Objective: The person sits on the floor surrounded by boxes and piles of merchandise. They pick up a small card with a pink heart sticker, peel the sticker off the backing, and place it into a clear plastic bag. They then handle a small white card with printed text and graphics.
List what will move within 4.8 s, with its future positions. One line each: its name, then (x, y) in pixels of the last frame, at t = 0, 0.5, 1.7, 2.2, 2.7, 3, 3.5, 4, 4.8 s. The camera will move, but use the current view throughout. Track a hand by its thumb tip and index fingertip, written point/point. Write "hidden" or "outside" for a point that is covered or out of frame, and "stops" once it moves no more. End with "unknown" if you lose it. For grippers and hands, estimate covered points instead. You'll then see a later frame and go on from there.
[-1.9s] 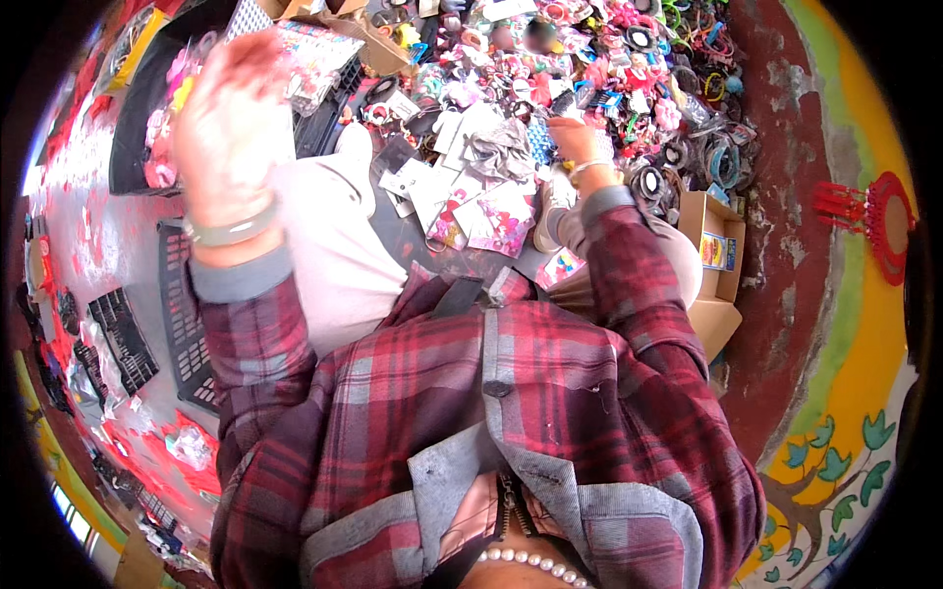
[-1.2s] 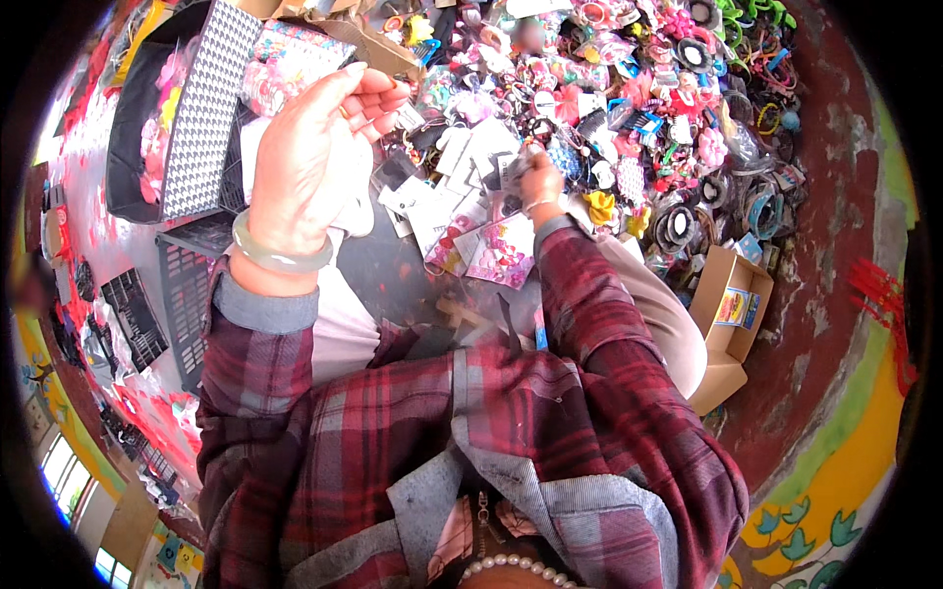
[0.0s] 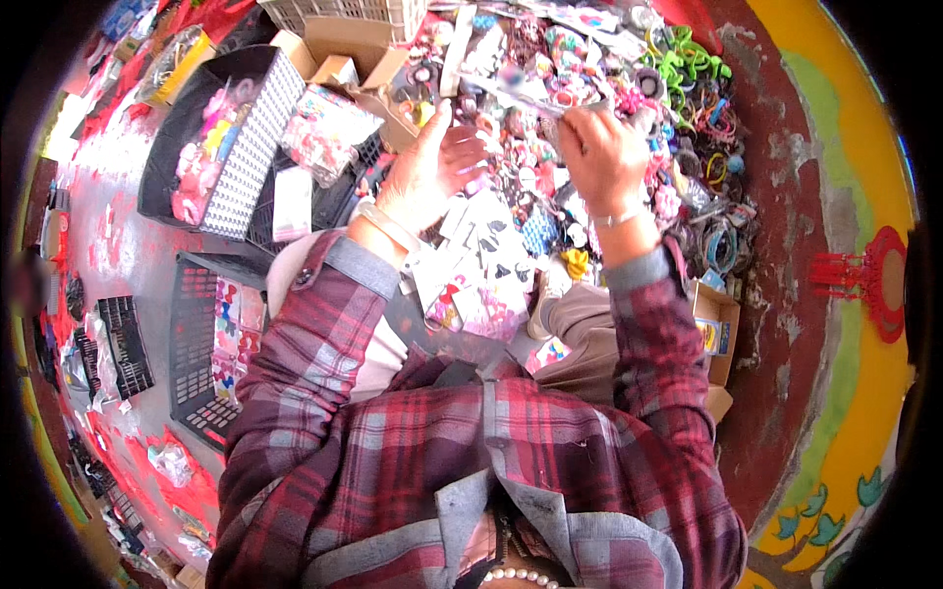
grey cleaning cloth: hidden (487, 179) (479, 141) (490, 105) (538, 124) (593, 141) (534, 147) (579, 157) (565, 167)
packet of black hair bows: (513, 97) (457, 132) (490, 91) (493, 190) (505, 181) (503, 174) (496, 210) (509, 200) (510, 181)
left hand: (441, 109)/(477, 132) (434, 115)/(474, 100) (435, 93)/(496, 97) (473, 97)/(529, 98) (522, 159)/(540, 132) (496, 147)/(522, 117) (517, 172)/(534, 166) (515, 185)/(526, 181) (514, 153)/(530, 149)
right hand: (565, 124)/(569, 119) (518, 196)/(514, 180) (464, 191)/(463, 130) (494, 139)/(500, 95) (545, 118)/(535, 104) (636, 100)/(606, 100) (515, 140)/(523, 136) (575, 108)/(574, 126) (564, 121)/(559, 114)

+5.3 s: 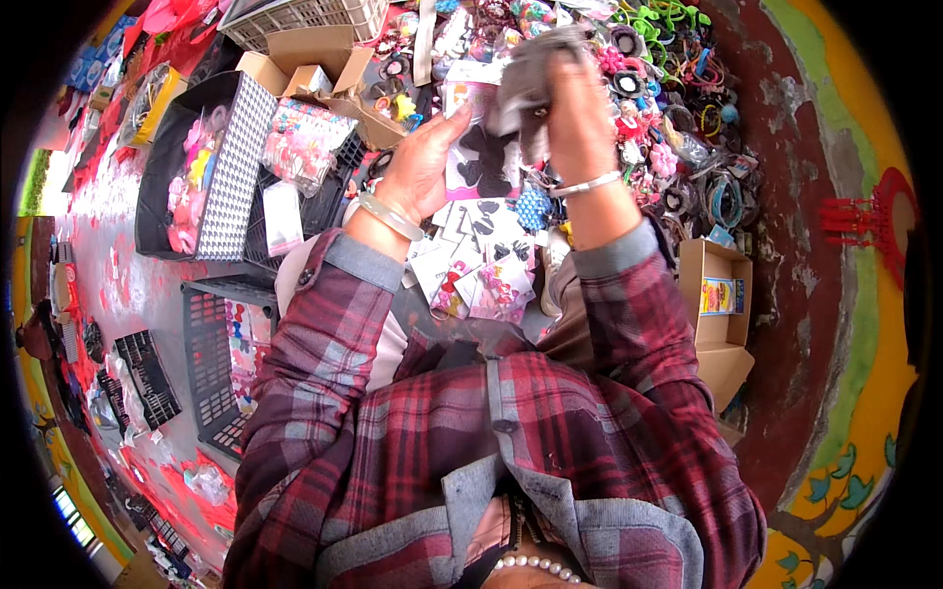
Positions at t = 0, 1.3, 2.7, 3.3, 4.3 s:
grey cleaning cloth: (528, 85) (510, 102) (406, 162) (454, 116) (471, 98)
packet of black hair bows: (477, 135) (432, 101) (421, 82) (464, 181) (476, 169)
left hand: (461, 110)/(479, 106) (383, 75)/(426, 64) (370, 90)/(438, 78) (459, 122)/(494, 106) (474, 142)/(491, 115)
right hand: (561, 59)/(544, 48) (503, 98)/(488, 90) (429, 184)/(396, 137) (469, 128)/(455, 80) (497, 107)/(483, 69)

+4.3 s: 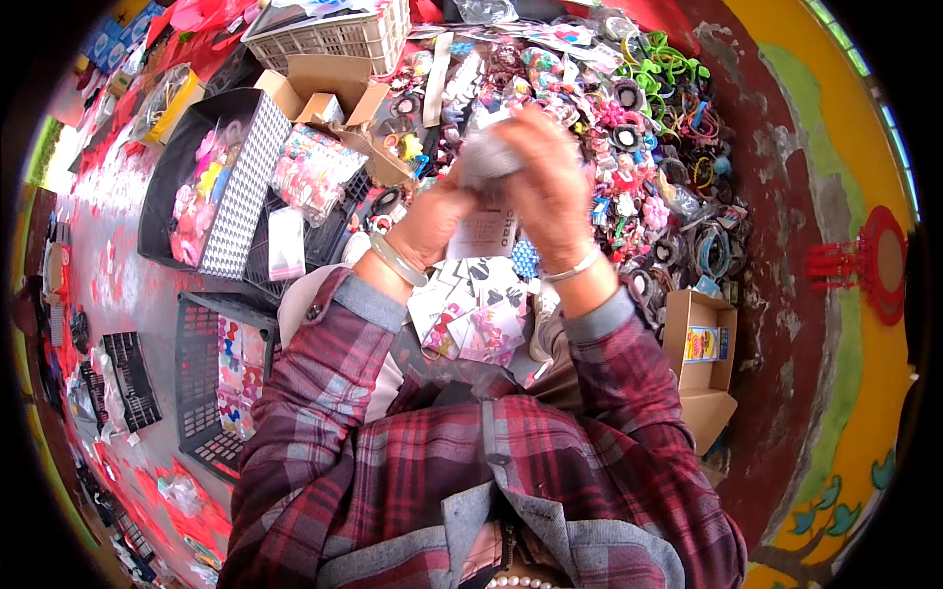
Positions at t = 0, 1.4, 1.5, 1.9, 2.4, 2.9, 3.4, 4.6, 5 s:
grey cleaning cloth: (488, 156) (417, 182) (424, 173) (478, 133) (548, 135) (401, 182) (502, 180) (539, 174) (602, 150)
packet of black hair bows: (483, 221) (437, 136) (452, 133) (459, 205) (465, 169) (430, 136) (467, 182) (491, 190) (478, 206)
left hand: (485, 195)/(501, 170) (386, 133)/(444, 121) (404, 140)/(456, 132) (448, 157)/(483, 155) (440, 137)/(471, 132) (369, 122)/(431, 111) (469, 173)/(491, 161) (488, 181)/(504, 173) (465, 188)/(483, 182)
right hand: (510, 166)/(502, 130) (426, 232)/(411, 190) (436, 213)/(427, 168) (473, 151)/(489, 113) (579, 108)/(560, 97) (416, 226)/(405, 181) (515, 125)/(515, 110) (541, 141)/(551, 123) (640, 124)/(622, 117)

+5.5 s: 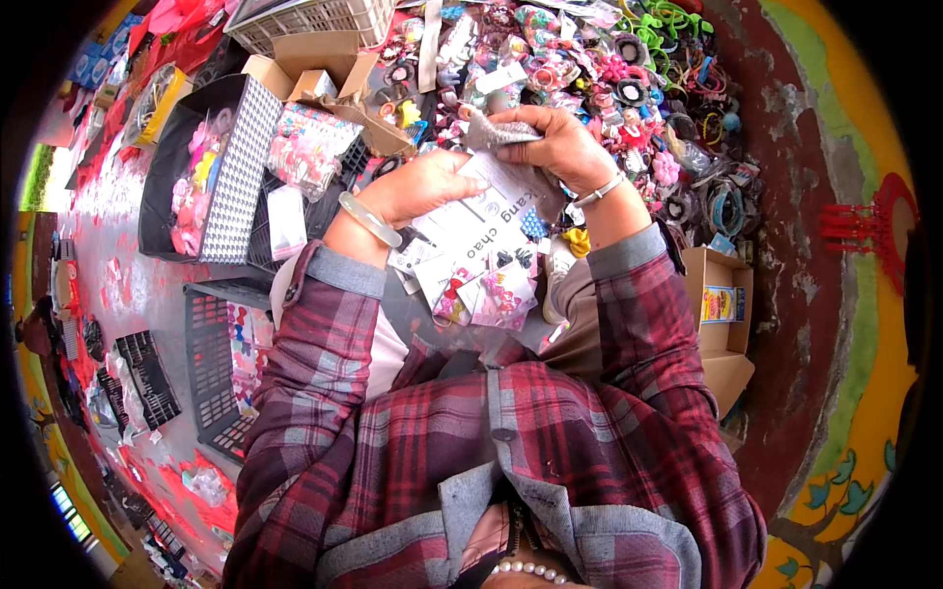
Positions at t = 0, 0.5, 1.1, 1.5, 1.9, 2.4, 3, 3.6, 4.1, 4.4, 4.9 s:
grey cleaning cloth: (508, 147) (590, 118) (536, 144) (551, 149) (564, 146) (596, 117) (414, 146) (473, 185) (504, 169) (510, 186) (513, 188)
packet of black hair bows: (474, 211) (466, 164) (470, 169) (474, 170) (481, 171) (454, 141) (438, 105) (420, 110) (473, 92) stops
left hand: (484, 191)/(496, 186) (453, 145)/(472, 136) (469, 149)/(484, 139) (471, 156)/(487, 144) (474, 157)/(491, 146) (433, 124)/(453, 114) (397, 98)/(435, 92) (360, 93)/(391, 82) (383, 88)/(417, 95) (392, 93)/(403, 98) (412, 104)/(420, 99)
right hand: (505, 158)/(487, 121) (614, 78)/(600, 75) (530, 124)/(531, 92) (541, 127)/(538, 96) (556, 122)/(545, 102) (625, 81)/(611, 72) (453, 174)/(421, 145) (475, 173)/(466, 148) (501, 116)/(490, 115) (517, 114)/(498, 122) (511, 122)/(491, 133)

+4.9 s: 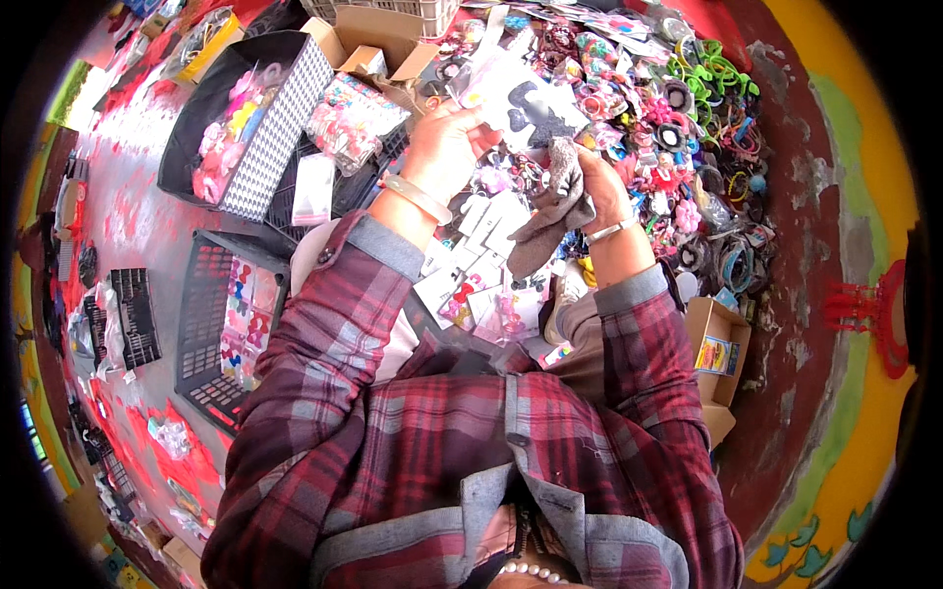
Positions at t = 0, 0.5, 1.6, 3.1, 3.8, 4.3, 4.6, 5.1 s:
grey cleaning cloth: (554, 206) (554, 204) (559, 206) (582, 300) (582, 313) (544, 283) (549, 282) (511, 297)
packet of black hair bows: (528, 106) (528, 109) (516, 101) (243, 309) (243, 309) hidden hidden hidden
left hand: (478, 103)/(486, 100) (467, 98)/(487, 99) (460, 96)/(466, 95) (272, 321)/(269, 330) (259, 328)/(257, 336) (214, 288)/(212, 279) (199, 173)/(214, 146) (456, 137)/(472, 133)
right hand: (566, 142)/(545, 149) (568, 142)/(547, 150) (574, 142)/(557, 139) (575, 240)/(567, 246) (569, 246)/(569, 257) (556, 253)/(541, 232) (554, 268)/(541, 269) (521, 298)/(514, 288)

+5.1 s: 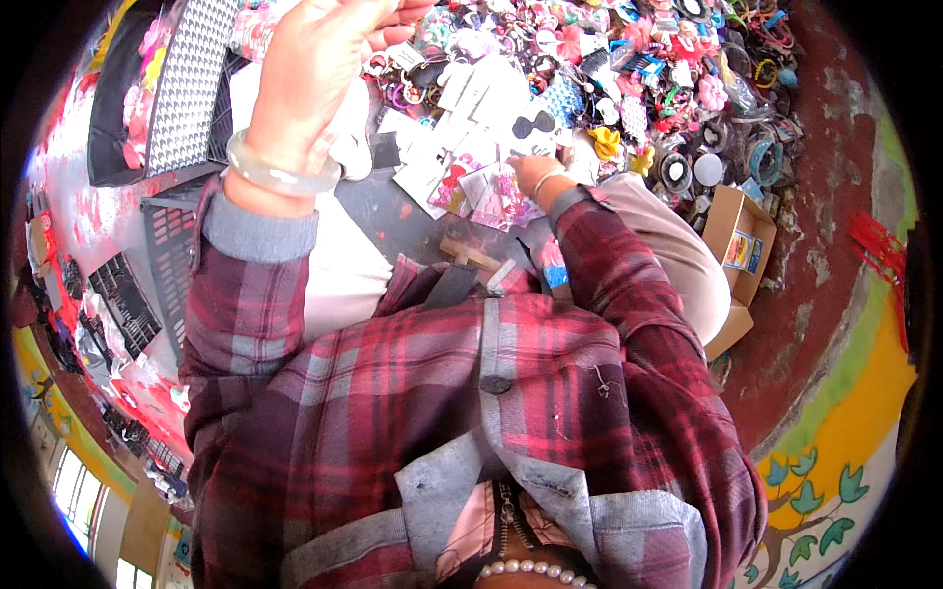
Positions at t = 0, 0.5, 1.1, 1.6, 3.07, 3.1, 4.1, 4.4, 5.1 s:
grey cleaning cloth: (511, 177) (480, 188) (518, 132) (608, 69) (535, 99) stops
packet of pink and red glitter bows: (504, 197) (502, 206) (519, 174) outside outside outside outside outside outside
white-backed card packet: hidden hidden hidden hidden hidden hidden hidden (512, 23) outside
left hand: outside (420, 10)/(445, 5) (415, 15)/(441, 11) outside outside outside outside outside outside
right hand: (522, 176)/(513, 164) (503, 178)/(500, 173) (533, 143)/(528, 137) (621, 13)/(627, 15) (566, 0)/outside outside outside outside (658, 0)/(651, 3)

